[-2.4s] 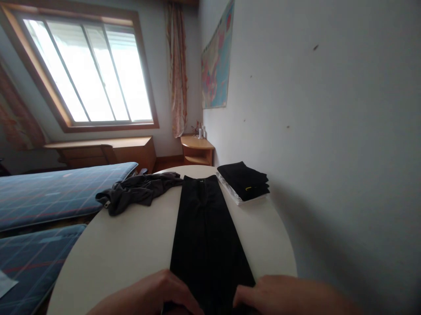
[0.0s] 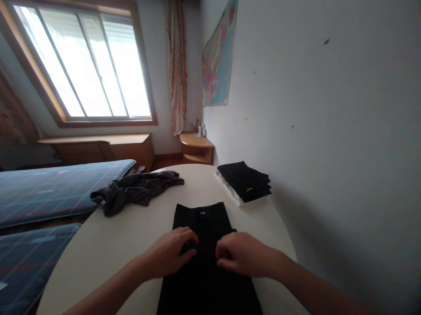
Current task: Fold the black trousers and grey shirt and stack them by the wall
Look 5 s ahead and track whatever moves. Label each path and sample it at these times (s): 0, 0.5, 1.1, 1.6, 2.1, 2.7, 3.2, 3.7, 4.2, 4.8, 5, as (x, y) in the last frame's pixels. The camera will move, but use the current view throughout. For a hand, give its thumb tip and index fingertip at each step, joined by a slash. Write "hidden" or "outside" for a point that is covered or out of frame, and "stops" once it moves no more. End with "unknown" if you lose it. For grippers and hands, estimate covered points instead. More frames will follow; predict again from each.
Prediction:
black trousers: (207, 261) (207, 260) (206, 258) (206, 256) (206, 256) (206, 258) (200, 223) (202, 218) (200, 224) (212, 257) (212, 258)
left hand: (192, 252)/(197, 247) (193, 245)/(191, 235) (189, 221)/(190, 217) (186, 210)/(189, 207) (181, 209)/(182, 207) (196, 234)/(199, 218) (192, 205)/(193, 196) (192, 203)/(193, 194) (193, 206)/(194, 196) (201, 248)/(205, 226) (200, 235)/(199, 216)
right hand: (222, 266)/(220, 263) (218, 245)/(217, 234) (214, 218)/(212, 218) (212, 206)/(210, 202) (225, 206)/(218, 197) (201, 236)/(198, 218) (190, 221)/(193, 215) (184, 277)/(172, 258) (205, 252)/(204, 223) (206, 225)/(205, 211) (208, 226)/(207, 211)

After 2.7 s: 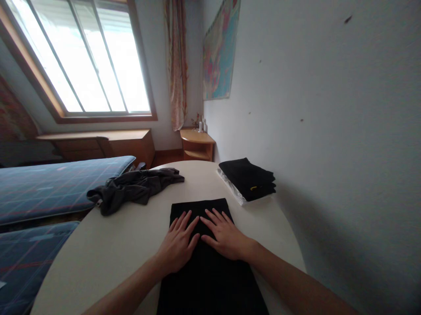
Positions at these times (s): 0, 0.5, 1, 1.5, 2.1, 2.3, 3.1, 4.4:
black trousers: (207, 261) (200, 222) (203, 218) (201, 224) (214, 260) (213, 260) (212, 259) (206, 257)
left hand: (197, 235)/(199, 218) (192, 203)/(193, 194) (193, 202)/(193, 192) (194, 205)/(194, 194) (202, 249)/(206, 227) (201, 236)/(200, 216) (185, 217)/(185, 212) (176, 271)/(178, 263)
right hand: (201, 238)/(199, 218) (190, 221)/(193, 215) (183, 285)/(171, 263) (206, 255)/(205, 224) (207, 226)/(206, 211) (209, 227)/(208, 211) (225, 218)/(227, 210) (246, 250)/(236, 242)

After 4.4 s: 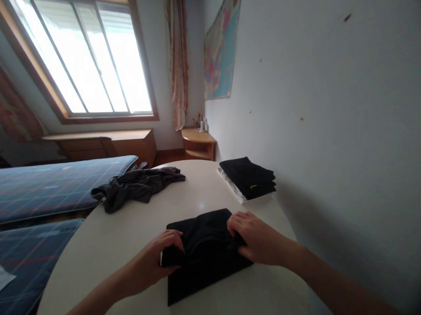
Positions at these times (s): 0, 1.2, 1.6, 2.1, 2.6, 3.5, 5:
black trousers: (206, 252) (204, 253) (207, 259) (205, 260) (197, 260) (200, 247) (206, 236)
left hand: (177, 265)/(179, 258) (168, 237)/(177, 223) (167, 237)/(179, 232) (165, 236)/(177, 232) (162, 228)/(174, 219) (194, 241)/(199, 219) (181, 232)/(189, 230)
right hand: (245, 246)/(235, 239) (203, 251)/(193, 247) (195, 290)/(188, 285) (186, 282)/(181, 276) (191, 257)/(186, 243) (220, 208)/(220, 206) (215, 213)/(218, 209)

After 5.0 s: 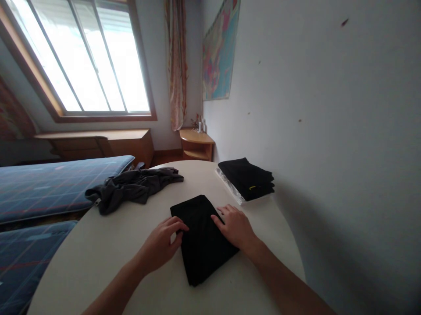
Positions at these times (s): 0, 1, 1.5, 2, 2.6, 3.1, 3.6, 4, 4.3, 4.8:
black trousers: (205, 238) (216, 211) (238, 165) (247, 171) stops
grey long-sleeved shirt: (130, 187) (130, 187) (130, 187) (130, 187) (130, 187) (130, 187) (130, 187) (136, 186) (153, 192) (161, 195)
left hand: (179, 234)/(188, 232) (187, 231)/(190, 217) (187, 234)/(190, 221) (187, 234)/(190, 221) (187, 234)/(190, 221) (186, 232)/(191, 221) (132, 207)/(128, 197) (144, 210)/(146, 206) (180, 224)/(190, 215) (164, 212)/(161, 201)
right hand: (214, 214)/(217, 210) (222, 196)/(216, 186) (234, 153)/(230, 146) (254, 163)/(250, 160) (239, 167)/(243, 163) (204, 206)/(207, 196) (204, 213)/(205, 201) (204, 212)/(204, 201) (201, 222)/(198, 201) (210, 203)/(209, 204)

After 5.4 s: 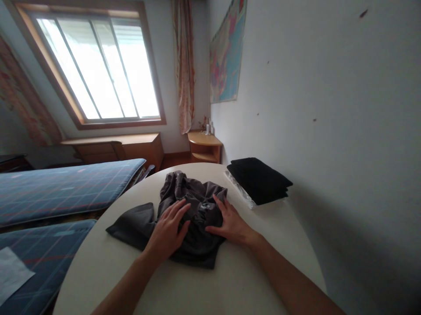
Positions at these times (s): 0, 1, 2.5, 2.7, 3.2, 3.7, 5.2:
grey long-sleeved shirt: (184, 219) (192, 234) (189, 240) (191, 238) (188, 239) (174, 236) (174, 216)
left hand: (187, 222)/(191, 210) (176, 215)/(174, 205) (170, 219)/(163, 214) (174, 218)/(166, 221) (157, 211)/(153, 203) (149, 204)/(149, 197) (185, 245)/(186, 228)
right hand: (206, 231)/(214, 196) (213, 215)/(220, 199) (226, 212)/(228, 216) (236, 194)/(233, 193) (222, 212)/(234, 200) (227, 202)/(229, 200) (221, 216)/(219, 192)

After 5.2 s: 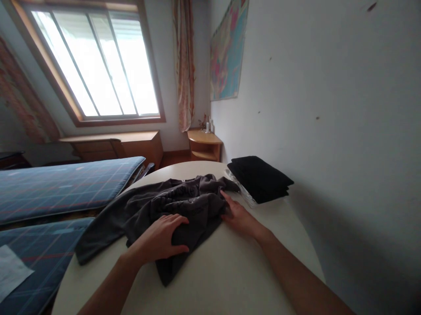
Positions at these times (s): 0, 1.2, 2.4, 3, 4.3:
grey long-sleeved shirt: (174, 214) (179, 202) (178, 204) (179, 207) (181, 207)
left hand: (185, 244)/(186, 227) (182, 215)/(178, 211) (181, 230)/(192, 219) (184, 215)/(184, 213) (179, 213)/(180, 210)
right hand: (222, 215)/(220, 191) (250, 187)/(252, 182) (243, 193)/(240, 190) (220, 203)/(216, 201) (202, 242)/(203, 202)

